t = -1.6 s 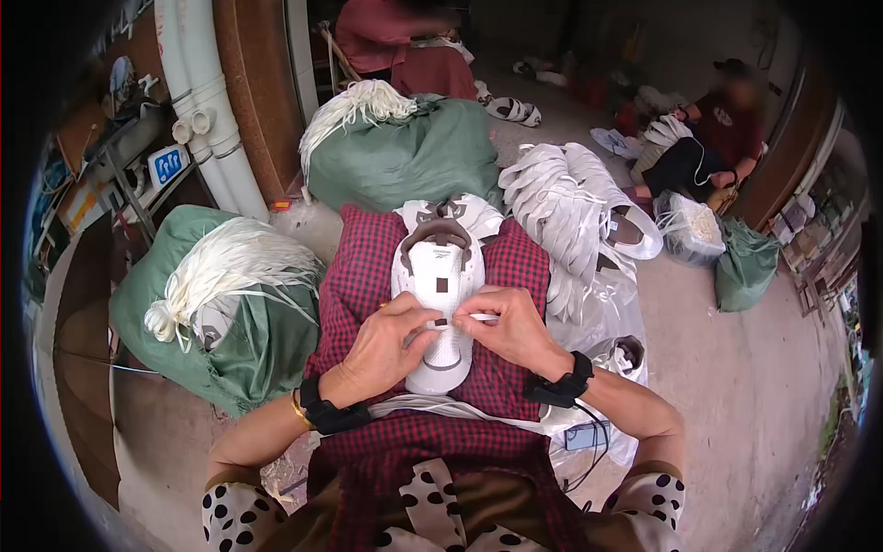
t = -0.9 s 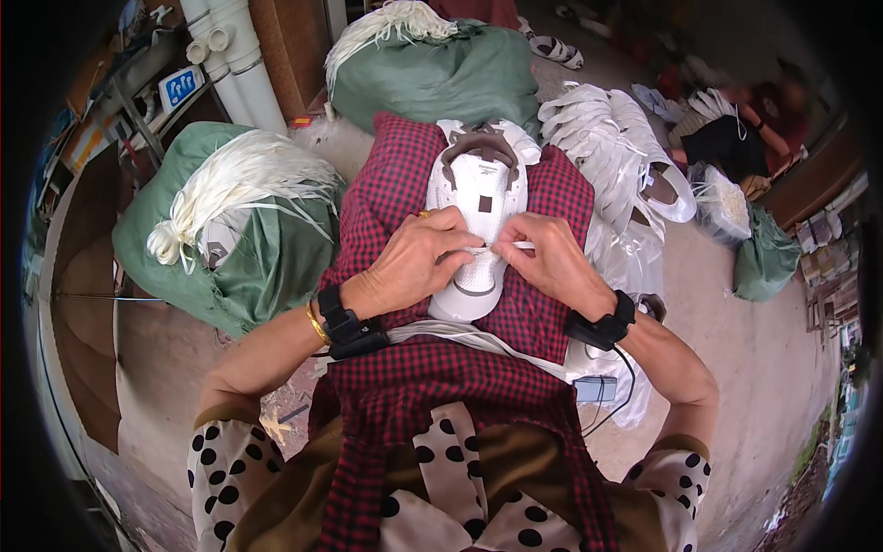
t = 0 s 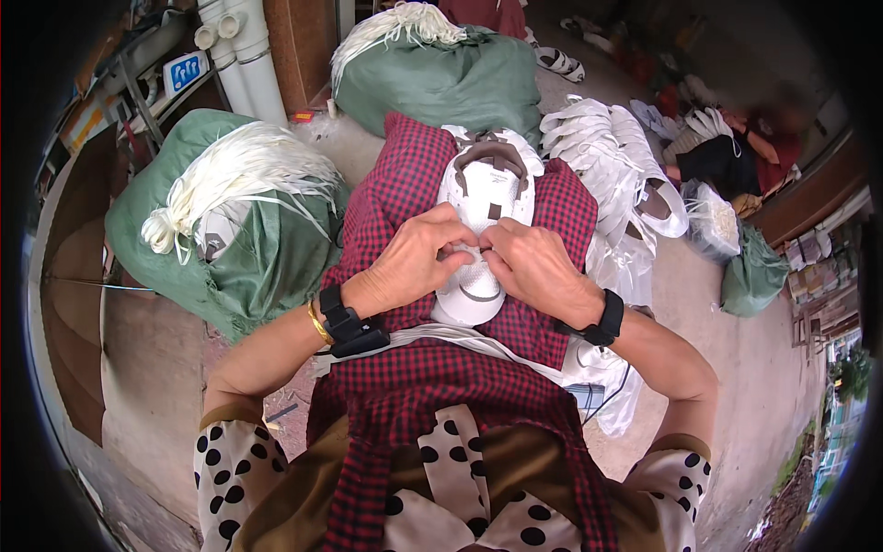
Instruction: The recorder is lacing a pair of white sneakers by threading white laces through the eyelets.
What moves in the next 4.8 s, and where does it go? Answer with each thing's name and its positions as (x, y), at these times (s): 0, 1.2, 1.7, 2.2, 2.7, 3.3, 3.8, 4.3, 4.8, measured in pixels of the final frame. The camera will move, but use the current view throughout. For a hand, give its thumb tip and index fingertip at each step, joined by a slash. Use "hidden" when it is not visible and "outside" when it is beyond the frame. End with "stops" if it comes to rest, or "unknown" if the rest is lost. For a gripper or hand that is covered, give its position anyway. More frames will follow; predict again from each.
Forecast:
left hand: (470, 261)/(472, 246) (357, 203)/(355, 170) (340, 234)/(348, 228) (168, 197)/(170, 195) (126, 224)/(126, 221) (427, 200)/(433, 194) (439, 238)/(442, 232) (453, 250)/(451, 244) (458, 247)/(455, 243)
right hand: (497, 254)/(497, 247) (523, 264)/(534, 259) (630, 285)/(633, 283) (741, 311)/(740, 306) (787, 350)/(788, 343) (536, 236)/(539, 234) (517, 257)/(524, 252) (511, 256)/(516, 251) (513, 259)/(510, 244)

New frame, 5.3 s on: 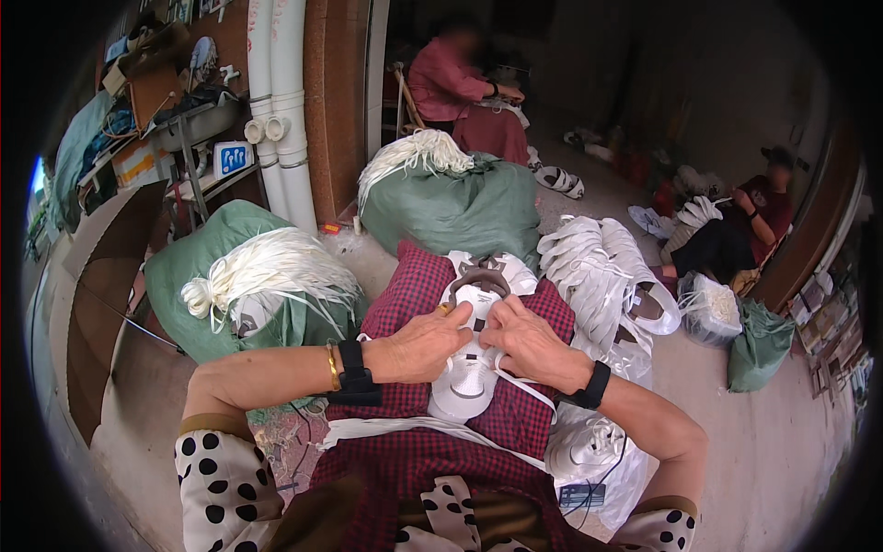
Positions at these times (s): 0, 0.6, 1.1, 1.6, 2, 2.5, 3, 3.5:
white flat shoelace: (476, 357) (469, 355) (503, 359) (479, 358) (477, 357) (491, 359) (498, 361) (491, 354)
left hand: (440, 346)/(455, 335) (437, 354)/(447, 338) (468, 346)/(463, 343) (452, 347)/(448, 345) (470, 309)/(469, 308) (459, 350)/(456, 343) (510, 326)/(504, 323) (488, 311)/(496, 316)
right hand: (502, 357)/(483, 338) (488, 370)/(497, 348) (523, 342)/(510, 346) (479, 333)/(485, 334) (509, 309)/(498, 321) (516, 311)/(512, 326) (523, 302)/(515, 315) (516, 307)/(503, 309)

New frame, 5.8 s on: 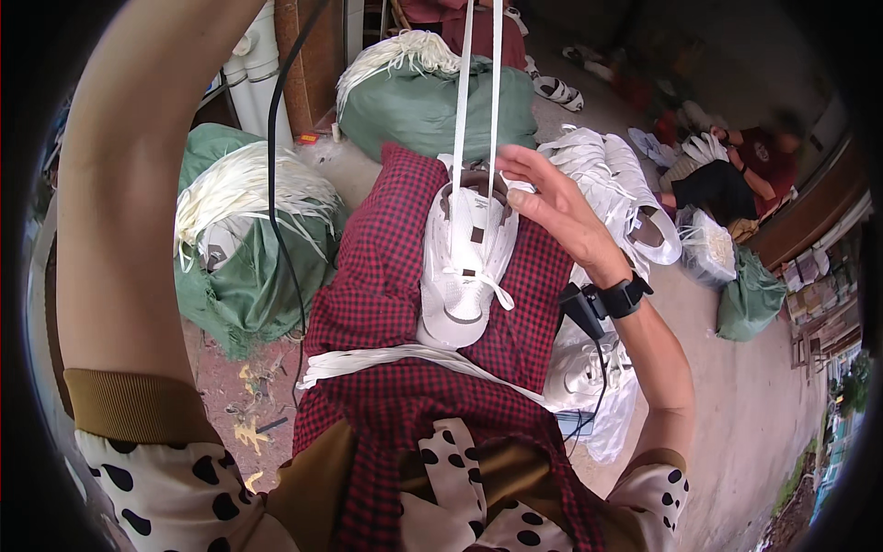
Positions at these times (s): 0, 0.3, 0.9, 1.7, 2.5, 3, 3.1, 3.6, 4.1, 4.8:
white flat shoelace: hidden (478, 223) (468, 238) (471, 238) (463, 241) (471, 240) (472, 242) (502, 208) (471, 128) (420, 162)
right hand: (523, 199)/(518, 178) (505, 163)/(503, 184) (477, 170)/(487, 190) (467, 176)/(467, 197) (467, 179)/(476, 201) (466, 176)/(473, 200) (460, 164)/(468, 187) (501, 101)/(497, 130) (497, 115)/(492, 155) (448, 151)/(442, 187)

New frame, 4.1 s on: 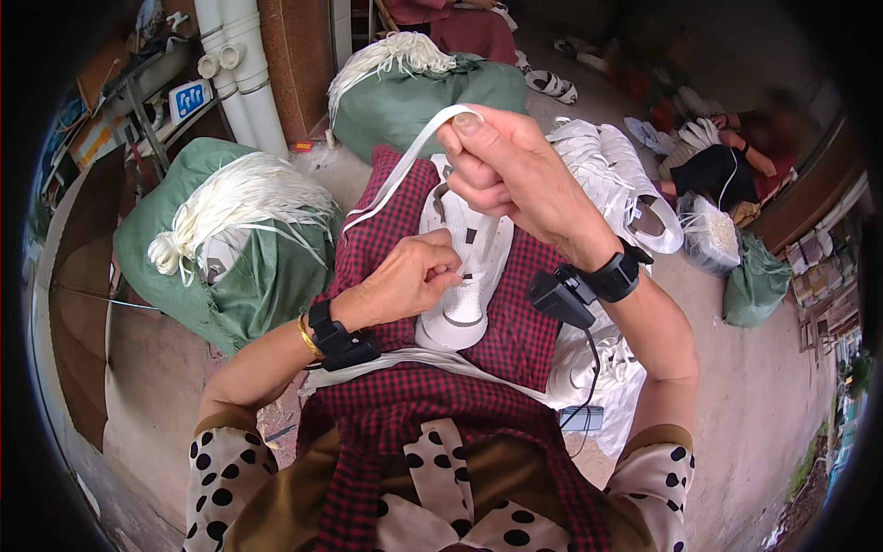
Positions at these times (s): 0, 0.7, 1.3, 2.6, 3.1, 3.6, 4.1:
white flat shoelace: (435, 131) (385, 174) (463, 255) (454, 267) (453, 256) (407, 211) (392, 208)
left hand: (455, 279)/(452, 267) (443, 258)/(447, 247) (309, 159)/(332, 163) (440, 304)/(454, 295) (469, 358)/(479, 347) (447, 255)/(458, 231) (438, 255)/(431, 250)
right hand: (452, 117)/(453, 161) (403, 165)/(403, 202) (710, 122)/(707, 125) (510, 330)/(517, 300) (486, 261)/(516, 275) (389, 177)/(437, 199) (397, 189)/(426, 205)

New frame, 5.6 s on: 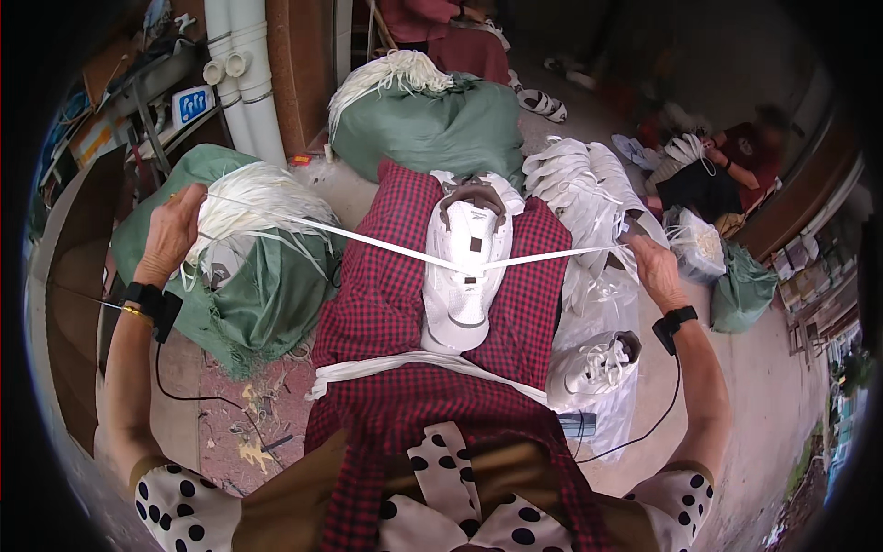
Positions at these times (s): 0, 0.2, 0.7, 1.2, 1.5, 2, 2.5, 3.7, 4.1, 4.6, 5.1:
white flat shoelace: (469, 269) (465, 271) (481, 268) (467, 282) (469, 281) (469, 282) (470, 286) (463, 285) (466, 283) (486, 284) (473, 284)
left hand: (193, 202)/(195, 194) (148, 207)/(149, 199) (71, 225)/(69, 206) (435, 263)/(442, 254) (432, 270)/(434, 260) (431, 274)/(426, 263) (439, 269)/(434, 262) (429, 257)/(425, 255) (438, 264)/(435, 260) (496, 277)/(494, 275) (494, 235)/(495, 250)
right hand: (637, 246)/(632, 240) (684, 259)/(680, 252) (798, 307)/(801, 292) (503, 269)/(506, 267) (504, 264)/(509, 267) (493, 268)/(497, 264) (491, 272)/(487, 255) (500, 280)/(499, 263) (493, 261)/(495, 260) (495, 186)/(490, 204) (493, 192)/(476, 204)

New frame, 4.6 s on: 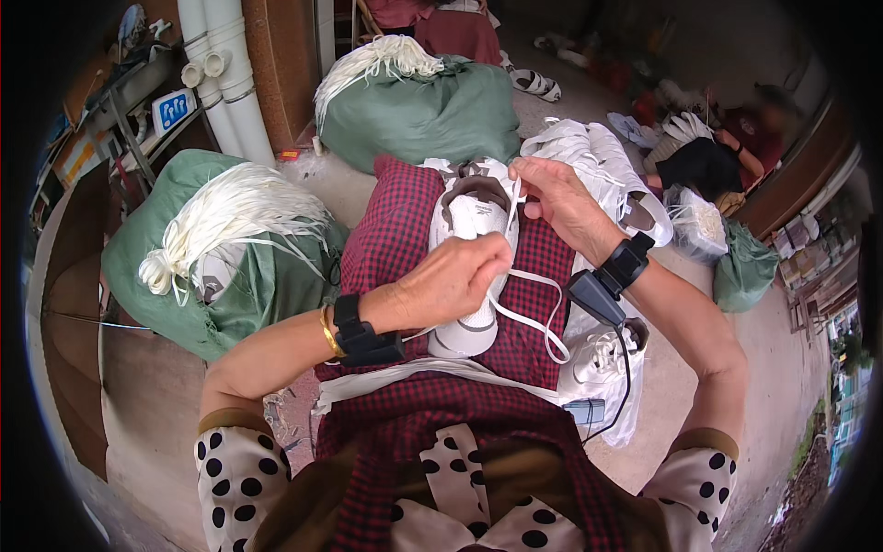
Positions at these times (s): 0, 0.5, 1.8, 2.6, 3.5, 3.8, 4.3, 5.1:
white flat shoelace: (499, 283) (486, 284) (479, 251) (478, 270) (470, 265) (469, 266) (474, 256) (475, 265)
left hand: (511, 276)/(508, 274) (508, 232)/(508, 247) (216, 159)/(217, 164) (445, 277)/(449, 265) (442, 271)/(452, 261) (449, 285)/(444, 274) (465, 277)/(437, 278) (429, 265)/(438, 243)
right hand: (506, 177)/(500, 197) (505, 185)/(487, 198) (663, 202)/(649, 205) (505, 287)/(504, 273) (490, 264)/(489, 253) (488, 266)/(483, 251) (509, 245)/(518, 244) (512, 270)/(507, 254)

